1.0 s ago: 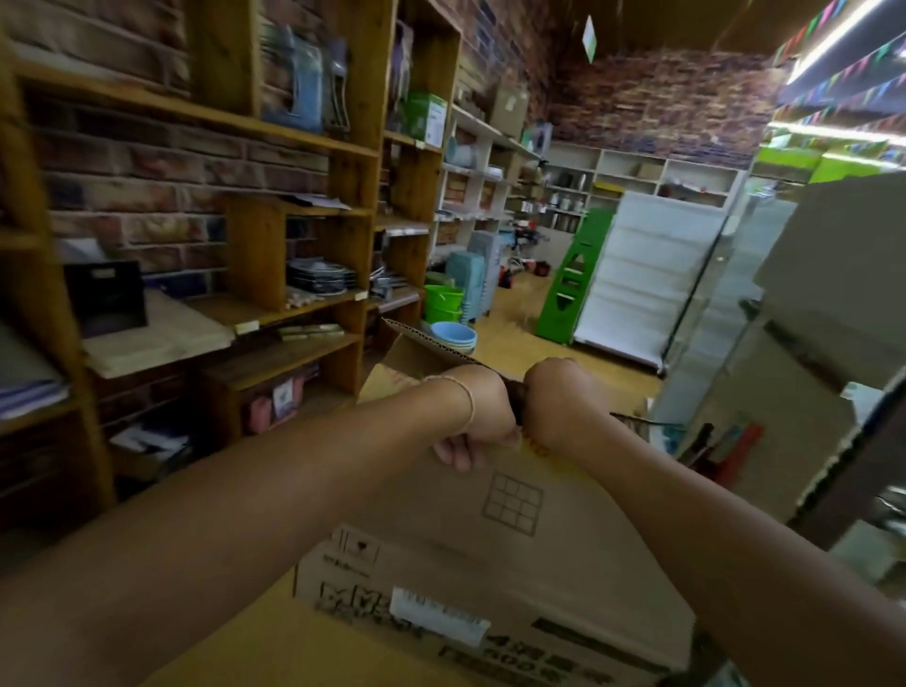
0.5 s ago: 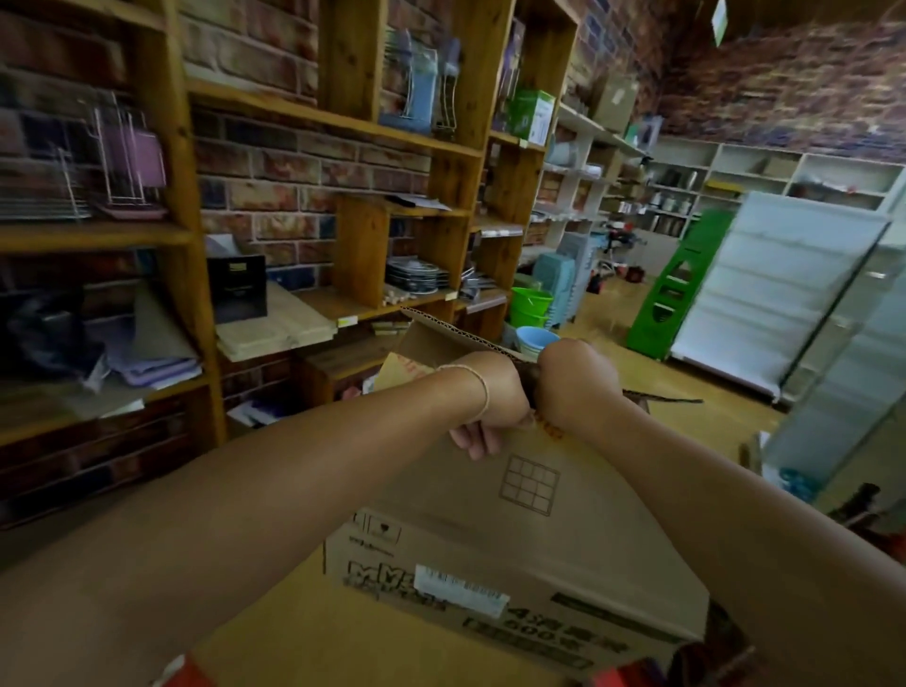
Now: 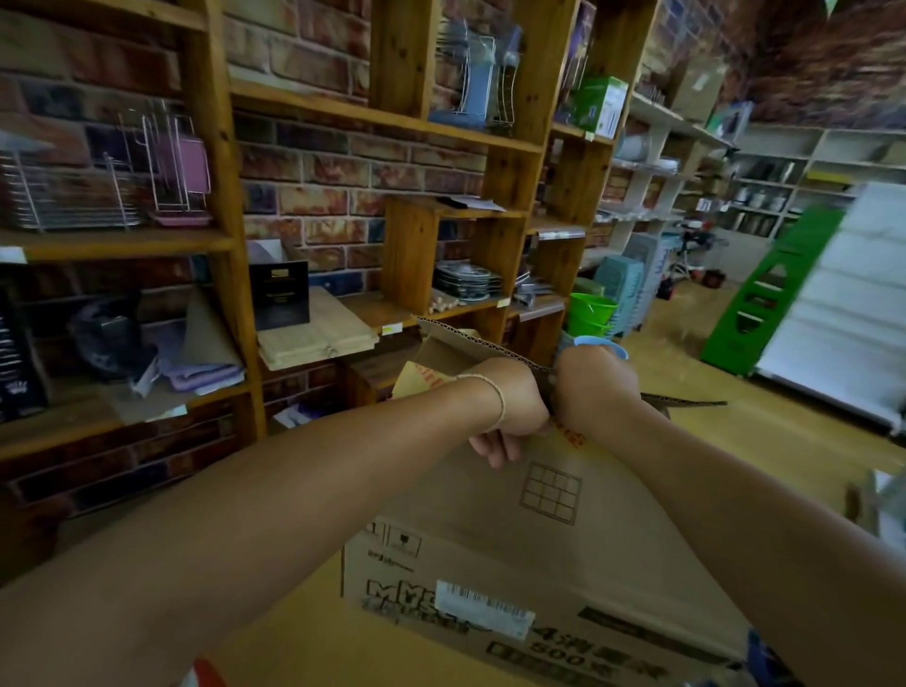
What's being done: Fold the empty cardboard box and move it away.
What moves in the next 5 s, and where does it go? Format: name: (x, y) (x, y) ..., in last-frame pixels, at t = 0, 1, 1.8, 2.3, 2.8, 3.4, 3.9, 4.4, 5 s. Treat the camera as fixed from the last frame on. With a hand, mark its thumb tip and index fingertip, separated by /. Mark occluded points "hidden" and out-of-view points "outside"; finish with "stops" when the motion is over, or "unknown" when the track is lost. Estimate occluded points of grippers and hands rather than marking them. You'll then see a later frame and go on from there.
brown cardboard box: (545, 503) (577, 366) (549, 301) (573, 295) (607, 284) (613, 282) (612, 268) (624, 273) (645, 279)
left hand: (541, 427)/(518, 447) (572, 317)/(561, 323) (554, 271)/(545, 275) (576, 268)/(569, 271) (611, 256)/(606, 260) (618, 259)/(619, 260) (619, 249)/(619, 249) (630, 256)/(629, 255) (650, 264)/(647, 262)
right hand: (565, 385)/(567, 379) (589, 299)/(589, 300) (572, 258)/(571, 256) (589, 259)/(588, 257) (623, 250)/(623, 250) (627, 258)/(627, 255) (626, 252)/(627, 249) (638, 257)/(639, 255) (656, 261)/(657, 261)

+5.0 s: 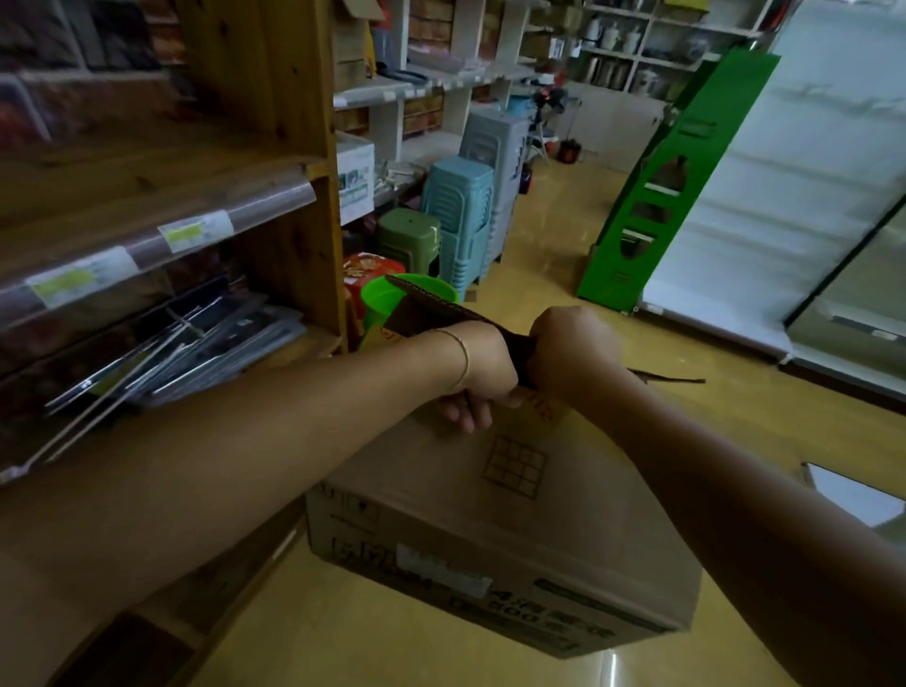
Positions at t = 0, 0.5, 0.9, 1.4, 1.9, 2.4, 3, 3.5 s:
brown cardboard box: (507, 470) (473, 507) (432, 542) (407, 572) (406, 569) (404, 570) (411, 555) (413, 558)
left hand: (518, 393)/(505, 388) (475, 437)/(475, 448) (429, 514)/(413, 526) (404, 567)/(384, 583) (406, 579)/(386, 594) (397, 587)/(381, 595) (404, 570)/(393, 572) (402, 562)/(394, 564)
right hand: (535, 352)/(541, 356) (498, 422)/(500, 416) (450, 468)/(451, 475) (420, 514)/(423, 516) (427, 533)/(425, 538) (424, 541)/(422, 548) (419, 531)/(420, 541) (420, 557)/(421, 560)

